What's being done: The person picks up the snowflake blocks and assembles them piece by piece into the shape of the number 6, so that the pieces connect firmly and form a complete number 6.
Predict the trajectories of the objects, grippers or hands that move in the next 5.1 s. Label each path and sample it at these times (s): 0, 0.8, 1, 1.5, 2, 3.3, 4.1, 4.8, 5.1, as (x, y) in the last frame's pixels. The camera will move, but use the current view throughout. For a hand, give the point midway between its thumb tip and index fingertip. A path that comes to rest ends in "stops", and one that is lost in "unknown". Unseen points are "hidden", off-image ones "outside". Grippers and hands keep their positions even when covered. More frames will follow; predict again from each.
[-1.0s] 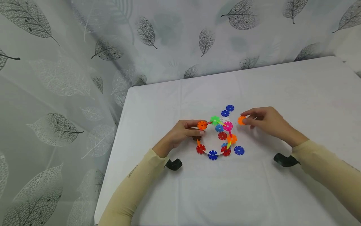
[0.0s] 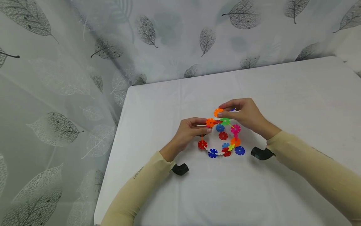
orange snowflake block: (218, 113) (218, 116) (217, 117) (217, 118) (218, 119) (220, 119) (222, 119) (210, 118) (215, 119)
right hand: (221, 112) (219, 116) (219, 117) (221, 118) (222, 117) (224, 119) (226, 119) (236, 104) (230, 110)

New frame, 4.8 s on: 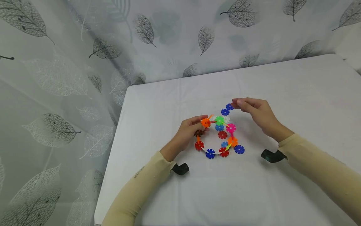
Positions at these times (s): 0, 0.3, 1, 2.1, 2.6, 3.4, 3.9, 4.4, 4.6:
orange snowflake block: (210, 117) (214, 118) (204, 116) (202, 116) (203, 116) (202, 116) (202, 117) (204, 117) (206, 117)
dark blue snowflake block: (239, 149) (239, 149) (239, 149) (239, 148) (239, 140) (239, 141) (240, 135) (244, 113) (239, 111)
left hand: (208, 122) (210, 123) (204, 121) (204, 117) (204, 118) (202, 115) (203, 118) (205, 118) (207, 119)
right hand: (235, 103) (229, 109) (240, 113) (241, 149) (241, 140) (241, 140) (243, 133) (249, 111) (245, 109)

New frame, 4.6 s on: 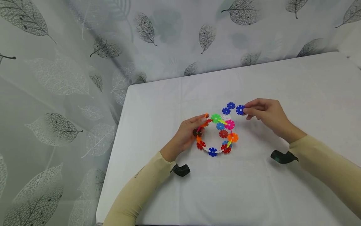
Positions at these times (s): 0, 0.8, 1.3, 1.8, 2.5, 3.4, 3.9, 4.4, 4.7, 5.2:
orange snowflake block: (206, 116) (212, 118) (211, 119) (209, 119) (204, 121) (201, 123) (202, 123) (205, 123) stops
dark blue snowflake block: (240, 110) (220, 111) (217, 113) (214, 114) (208, 114) (202, 116) (205, 117) (208, 117) stops
white snowflake block: (227, 117) (227, 117) (227, 117) (227, 117) (227, 117) (227, 117) (225, 119) (223, 115) (218, 110) (213, 111)
left hand: (208, 118) (215, 120) (214, 120) (214, 119) (208, 114) (203, 118) (205, 118) (208, 118) stops
right hand: (246, 108) (226, 109) (223, 112) (220, 114) (232, 91) (233, 112) (230, 120) (226, 113) (220, 106) (217, 108)

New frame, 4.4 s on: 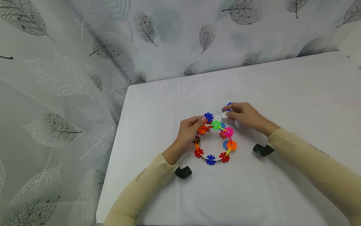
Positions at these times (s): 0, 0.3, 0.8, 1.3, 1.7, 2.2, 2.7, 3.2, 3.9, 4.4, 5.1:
white snowflake block: (224, 115) (218, 110) (214, 111) (215, 111) (214, 111) (215, 112) (216, 114) (213, 115) (207, 116) stops
right hand: (226, 113) (221, 106) (217, 108) (217, 109) (217, 110) (217, 109) (218, 113) (225, 99) (240, 85) (229, 109) (228, 112)

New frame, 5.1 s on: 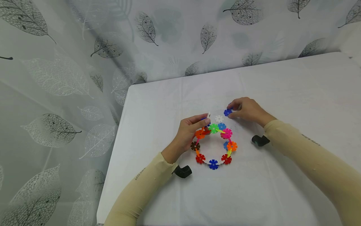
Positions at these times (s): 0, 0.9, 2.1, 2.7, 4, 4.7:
orange snowflake block: hidden hidden hidden (205, 130) (199, 132) (194, 133)
dark blue snowflake block: (206, 123) (206, 122) (207, 123) (207, 124) (200, 125) (195, 127)
white snowflake block: (209, 116) (212, 117) (210, 118) (209, 119) (202, 119) hidden
dark blue snowflake block: (228, 112) (215, 108) (213, 111) (213, 112) (203, 112) (196, 114)
left hand: (210, 118) (210, 118) (212, 118) (211, 115) (206, 115) (200, 115)
right hand: (229, 112) (219, 106) (217, 112) (218, 109) (238, 90) (224, 124)

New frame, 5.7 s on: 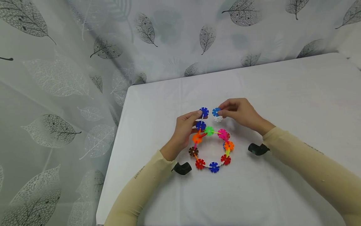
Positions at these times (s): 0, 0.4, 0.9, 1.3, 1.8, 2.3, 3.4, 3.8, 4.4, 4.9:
light blue snowflake block: (216, 112) (215, 107) (213, 108) (213, 109) (213, 112) (213, 112) (208, 112) stops
white snowflake block: (218, 119) (218, 119) (218, 119) (218, 119) (218, 119) (218, 119) (218, 119) (218, 119) (217, 119) (216, 109)

